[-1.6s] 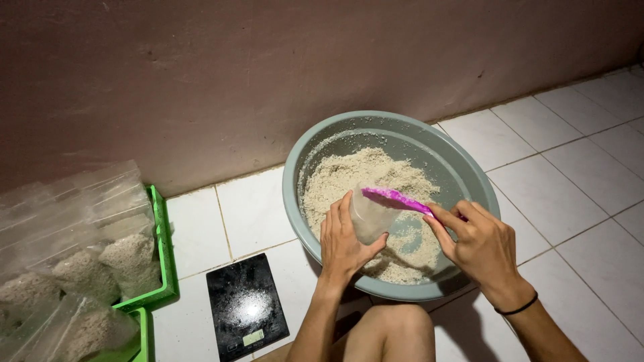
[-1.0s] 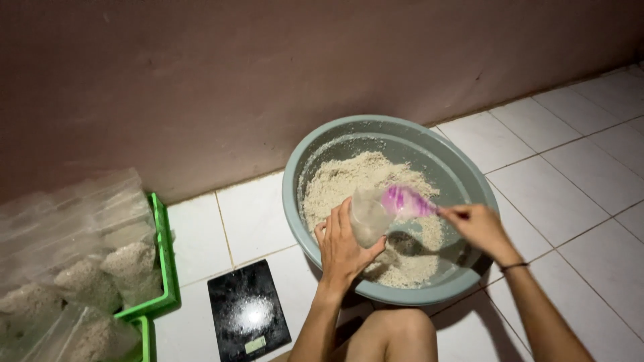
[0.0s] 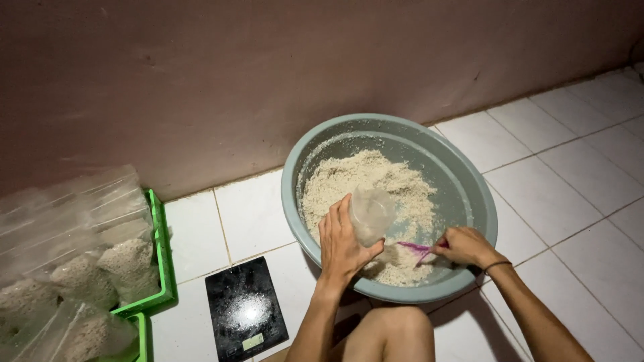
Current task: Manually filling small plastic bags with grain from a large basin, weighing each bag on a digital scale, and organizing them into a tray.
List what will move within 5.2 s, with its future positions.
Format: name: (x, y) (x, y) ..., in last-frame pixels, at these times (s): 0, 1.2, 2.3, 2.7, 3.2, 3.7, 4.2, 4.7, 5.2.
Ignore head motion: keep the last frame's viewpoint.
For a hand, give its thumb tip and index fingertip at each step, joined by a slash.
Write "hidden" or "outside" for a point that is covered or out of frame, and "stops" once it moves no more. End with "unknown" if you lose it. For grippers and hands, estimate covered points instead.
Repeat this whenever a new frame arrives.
magenta plastic scoop: (419, 250) (404, 199) (403, 201) (402, 202) (402, 201) (398, 198) (403, 200) (432, 218) (420, 210)
right hand: (435, 252)/(442, 255) (431, 210)/(430, 207) (428, 220)/(430, 216) (427, 220)/(429, 215) (427, 218)/(430, 214) (429, 218)/(430, 214) (431, 218)/(434, 215) (447, 225)/(453, 232) (433, 199)/(435, 208)

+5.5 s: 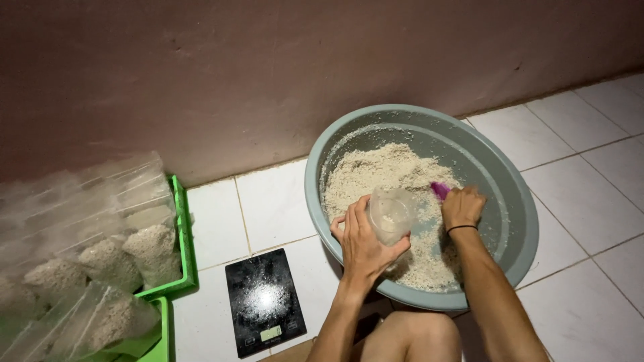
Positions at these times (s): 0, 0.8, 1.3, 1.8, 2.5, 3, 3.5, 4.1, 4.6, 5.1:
magenta plastic scoop: (441, 191) (433, 233) (453, 216) (445, 193) (430, 205) (427, 205) (447, 177) (436, 189) (427, 227) (445, 227)
right hand: (456, 195)/(457, 202) (441, 236)/(451, 246) (486, 230)/(478, 229) (487, 211)/(477, 207) (460, 224)/(456, 218) (460, 230)/(456, 222) (479, 197)/(475, 196) (439, 198)/(445, 202) (441, 232)/(435, 230) (470, 229)/(463, 230)

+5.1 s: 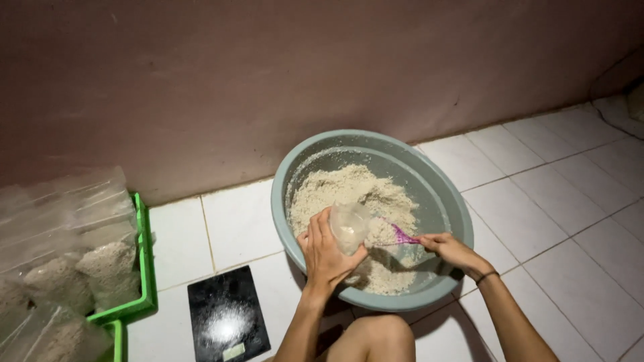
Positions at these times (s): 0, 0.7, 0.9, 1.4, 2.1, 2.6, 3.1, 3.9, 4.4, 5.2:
magenta plastic scoop: (399, 236) (398, 208) (394, 210) (392, 213) (389, 212) (385, 210) (392, 199) (383, 187) (390, 239) (376, 238)
right hand: (419, 237)/(415, 239) (425, 214)/(414, 211) (422, 219)/(411, 215) (414, 226)/(410, 224) (411, 225)/(410, 220) (410, 228)/(407, 221) (418, 222)/(414, 213) (393, 202)/(395, 207) (411, 231)/(415, 237) (391, 233)/(395, 239)

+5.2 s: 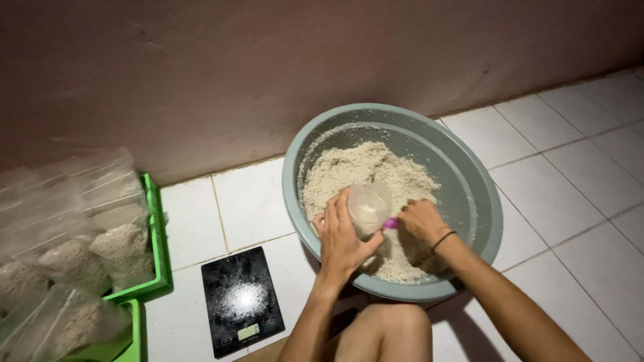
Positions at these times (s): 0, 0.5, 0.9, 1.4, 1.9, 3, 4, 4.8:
magenta plastic scoop: (391, 223) (422, 200) (402, 220) (407, 221) (424, 180) (429, 176) (394, 233) (394, 233)
right hand: (407, 219)/(412, 225) (417, 210)/(426, 218) (414, 222)/(424, 234) (429, 224)/(431, 240) (469, 194)/(456, 193) (455, 206)/(450, 201) (395, 267)/(413, 254) (419, 251)/(443, 249)

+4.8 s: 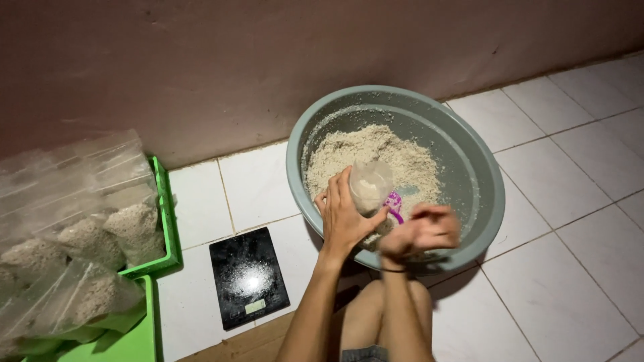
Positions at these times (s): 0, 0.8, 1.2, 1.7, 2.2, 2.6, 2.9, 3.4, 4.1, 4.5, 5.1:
magenta plastic scoop: (394, 208) (399, 211) (420, 200) (407, 201) (424, 175) (422, 164) (410, 167) (421, 154) (403, 211) stops
clear plastic bag of grain: (369, 188) (371, 187) (373, 185) (373, 186) (373, 186) (373, 187) (371, 189) (376, 185) (381, 186) (389, 182) (389, 186)
left hand: (387, 213)/(351, 167) (383, 211)/(352, 166) (383, 209)/(352, 167) (384, 208)/(353, 166) (382, 211)/(354, 167) (390, 209)/(353, 168) (387, 211)/(355, 168) (387, 210)/(355, 168) (396, 210)/(362, 165) (401, 216)/(375, 169) (397, 214)/(371, 169)
right hand: (419, 225)/(443, 224) (404, 220)/(410, 220) (436, 202)/(431, 189) (424, 206)/(434, 213) (453, 185)/(454, 197) (458, 174)/(450, 182) (438, 183)/(441, 182) (452, 180)/(455, 177) (420, 185)/(423, 174) (397, 164)/(398, 155) (409, 156)/(407, 150)

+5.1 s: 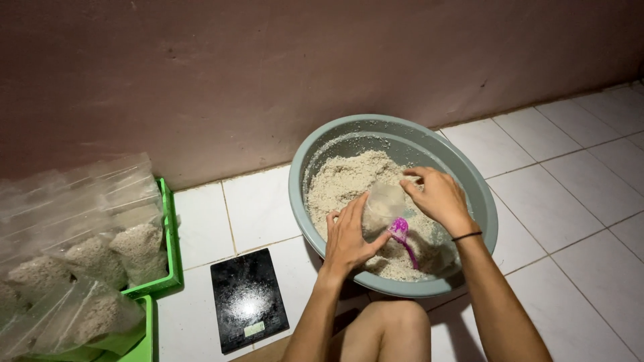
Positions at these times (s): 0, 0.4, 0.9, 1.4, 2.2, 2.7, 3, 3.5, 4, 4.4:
clear plastic bag of grain: (384, 210) (377, 208) (376, 209) (357, 218) (361, 215) (322, 195) (257, 237) (239, 283) stops
left hand: (392, 236)/(368, 193) (386, 228)/(361, 192) (369, 213)/(356, 189) (342, 199)/(340, 194) (345, 197)/(344, 196) (292, 177)/(293, 177) (222, 232)/(222, 231) (209, 285)/(209, 284) (214, 297)/(200, 278) (216, 330)/(209, 304)
right hand: (402, 182)/(401, 177) (397, 195)/(393, 188) (387, 218)/(400, 202) (380, 216)/(379, 215) (390, 213)/(387, 212) (358, 179)/(361, 179) (296, 214)/(290, 216) (269, 264)/(263, 267) (276, 279)/(269, 270) (289, 293)/(283, 283)

